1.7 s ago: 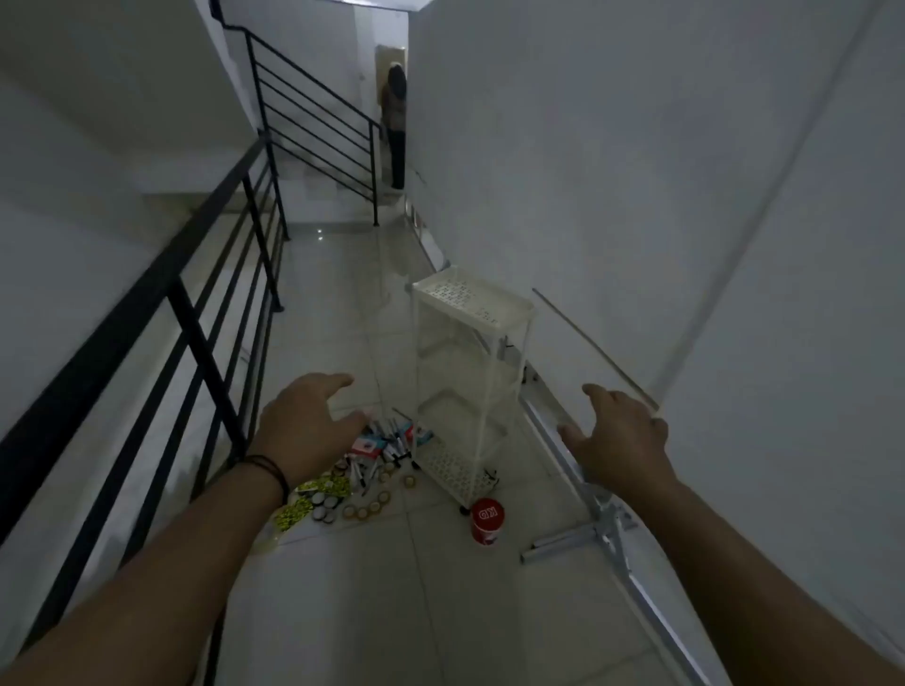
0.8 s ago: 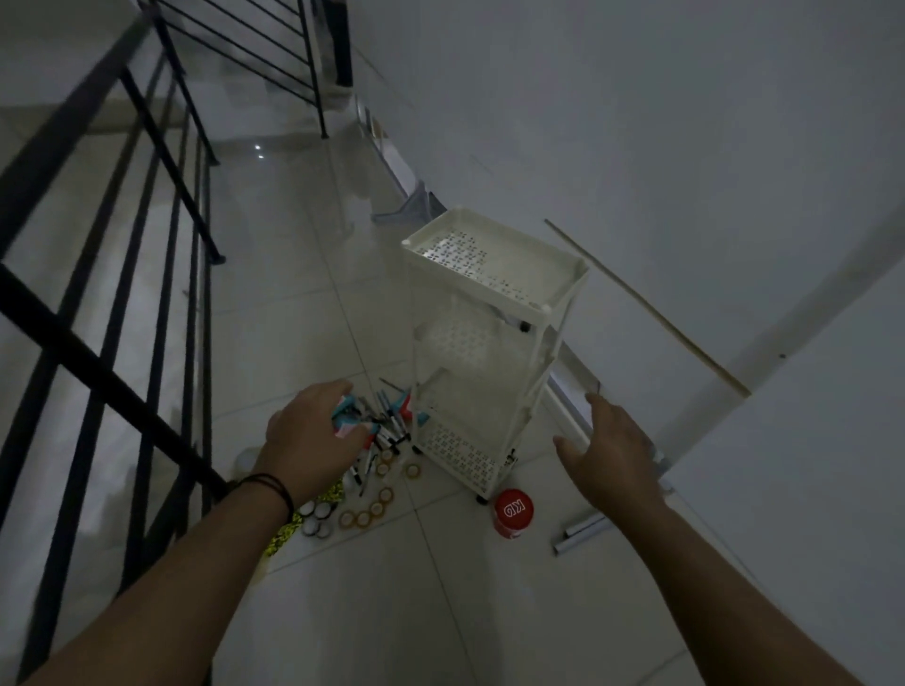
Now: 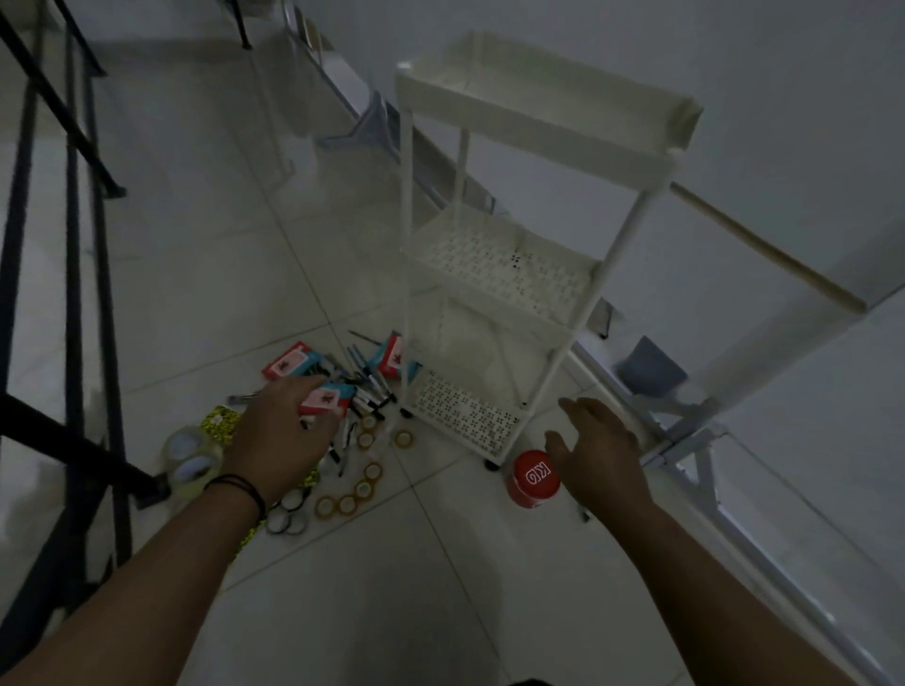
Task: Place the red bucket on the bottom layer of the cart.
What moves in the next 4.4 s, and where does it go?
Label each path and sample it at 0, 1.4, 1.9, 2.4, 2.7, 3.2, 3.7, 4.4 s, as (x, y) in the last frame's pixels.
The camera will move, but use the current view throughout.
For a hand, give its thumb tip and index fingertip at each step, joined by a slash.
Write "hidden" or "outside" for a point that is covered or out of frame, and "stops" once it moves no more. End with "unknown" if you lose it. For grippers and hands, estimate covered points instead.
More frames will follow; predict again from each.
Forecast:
red bucket with lid: (533, 478) (533, 478) (533, 478) (533, 478) (533, 478) (529, 476) (526, 483) (452, 464)
left hand: (335, 409)/(321, 379) (367, 348)/(356, 335) (389, 398)/(381, 383) (452, 472)/(445, 456) (462, 471)/(456, 451) (461, 467)/(453, 449) (459, 473)/(448, 458) (429, 463)/(447, 470)
right hand: (547, 431)/(562, 395) (428, 374)/(443, 370) (453, 408)/(452, 404) (539, 505)/(543, 492) (536, 501)/(548, 490) (509, 480)/(547, 449) (504, 483)/(543, 457) (429, 480)/(468, 430)

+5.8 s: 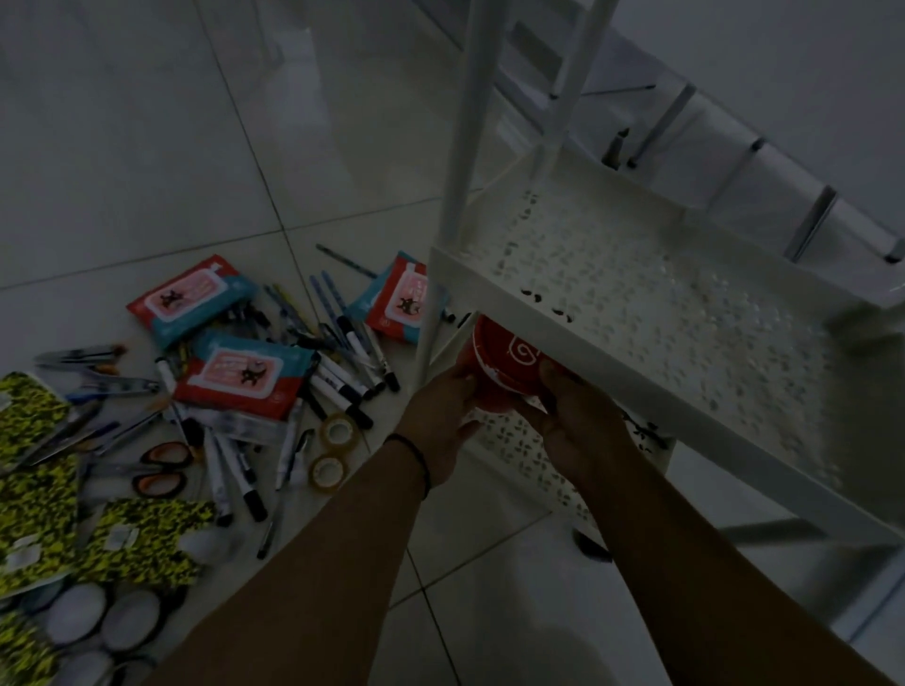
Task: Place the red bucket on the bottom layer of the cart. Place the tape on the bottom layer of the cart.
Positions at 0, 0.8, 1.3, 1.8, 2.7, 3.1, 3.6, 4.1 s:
red bucket with lid: (505, 362) (501, 358) (493, 343) stops
left hand: (478, 375)/(484, 363) (458, 461)/(467, 409) (448, 473)/(469, 415) (454, 475)/(466, 419) outside outside outside outside
right hand: (539, 363)/(547, 342) (514, 362)/(532, 357) (513, 335)/(534, 341) (508, 341)/(509, 355) outside outside outside outside

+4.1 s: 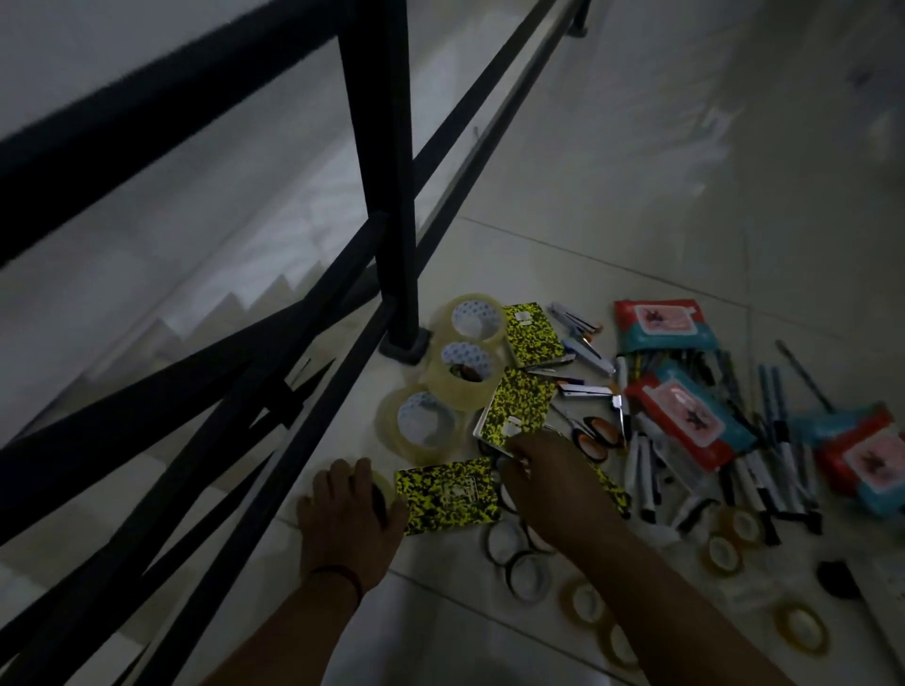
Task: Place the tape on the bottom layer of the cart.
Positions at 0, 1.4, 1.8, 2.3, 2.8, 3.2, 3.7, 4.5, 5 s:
large clear tape roll: (353, 502) (355, 500) (353, 514) (553, 554) outside outside outside outside outside
large clear tape roll: (464, 371) (471, 392) (526, 483) outside outside outside outside outside outside
left hand: (402, 514)/(363, 502) (399, 506)/(362, 477) (398, 554)/(372, 528) (551, 602)/(530, 563) outside outside outside outside outside
right hand: (506, 456)/(510, 468) (477, 433)/(467, 393) (536, 562)/(527, 504) outside outside outside outside outside outside

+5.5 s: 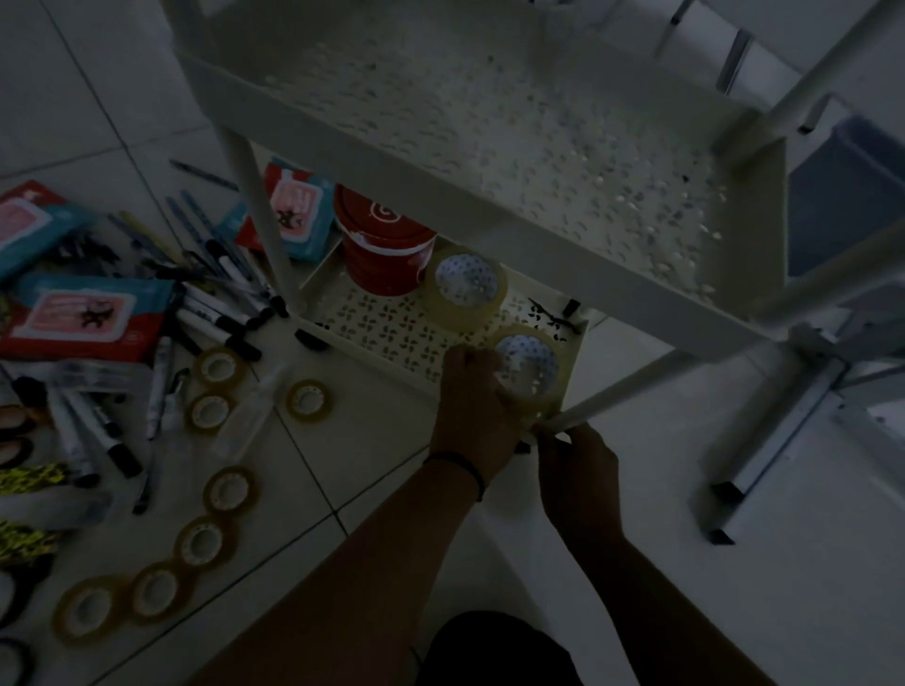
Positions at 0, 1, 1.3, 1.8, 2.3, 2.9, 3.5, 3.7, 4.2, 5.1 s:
large clear tape roll: (522, 369) (537, 331) stops
large clear tape roll: outside outside outside outside outside outside outside outside outside (60, 594)
left hand: (498, 399)/(499, 380) (499, 349)/(515, 350) (473, 349)/(486, 350) (227, 431)/(235, 433) outside outside outside outside outside outside
right hand: (545, 429)/(543, 418) (543, 428)/(543, 418) (543, 427)/(549, 411) (405, 452)/(449, 427) (3, 567)/outside outside outside outside outside (49, 539)/outside

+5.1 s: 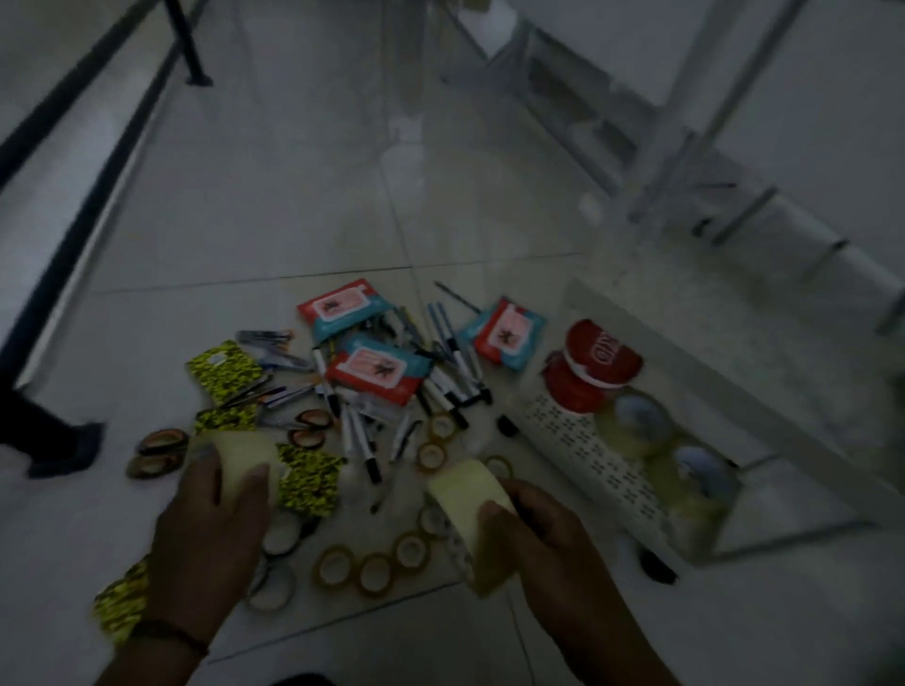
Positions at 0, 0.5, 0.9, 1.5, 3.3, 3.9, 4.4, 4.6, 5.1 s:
large clear tape roll: (235, 470) (539, 493) (532, 476) (522, 470) (731, 481) (715, 466) stops
large clear tape roll: (471, 523) (633, 536) (657, 481) (652, 408) (655, 419) (650, 418) (650, 418) (652, 408) (652, 408)
left hand: (263, 464)/(219, 443) (542, 509)/(530, 474) (534, 524)/(533, 492) (511, 540)/(529, 502) (693, 498)/(713, 481) (668, 476)/(676, 429) (654, 469)/(653, 434) (633, 468)/(630, 431) (474, 536)/(468, 520)
right hand: (481, 491)/(462, 486) (640, 527)/(625, 499) (655, 527)/(655, 493) (652, 425)/(649, 407) (713, 542)/(717, 548) (715, 541)/(716, 544) (714, 540)/(717, 545) (715, 538)/(716, 547) (716, 541)/(731, 559)

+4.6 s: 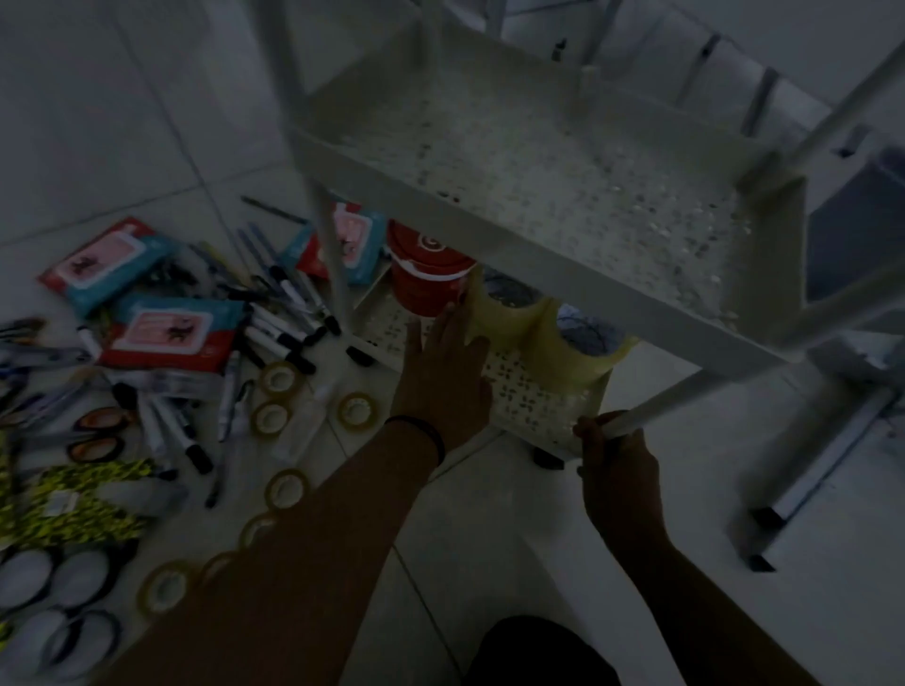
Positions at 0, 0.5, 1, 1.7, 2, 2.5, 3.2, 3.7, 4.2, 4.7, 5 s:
small yellowish tape roll: (167, 590) (167, 590) (168, 588) (170, 586) hidden hidden hidden hidden hidden hidden (335, 418)
small yellowish tape roll: (215, 569) (215, 569) (215, 569) (215, 569) (215, 569) (228, 552) (246, 549) (236, 551) (306, 486) (348, 414) (345, 410)
small yellowish tape roll: (259, 530) (259, 530) (259, 530) (259, 530) (259, 530) (268, 537) (293, 493) (305, 507) (394, 413) (373, 313) (386, 312)
small yellowish tape roll: (287, 489) (287, 489) (287, 489) (287, 489) (287, 489) (287, 489) (292, 488) (303, 516) (391, 422) (371, 320) (385, 320)
left hand: (489, 369)/(483, 325) (281, 522)/(281, 501) (136, 598)/(155, 581) (168, 640)/(145, 650) (211, 601)/(177, 633) (208, 620)/(225, 615) (233, 627)/(226, 601) (235, 602)/(227, 596) (310, 512)/(298, 499) (353, 457)/(348, 438) (350, 462)/(342, 437)
right hand: (583, 419)/(588, 426) (584, 423)/(605, 433) (433, 496)/(441, 470) (311, 569)/(314, 563) (305, 587)/(292, 577) (295, 558)/(286, 560) (311, 555)/(304, 524) (301, 546)/(314, 529) (384, 449)/(397, 448) (361, 328)/(372, 335) (382, 323)/(391, 304)

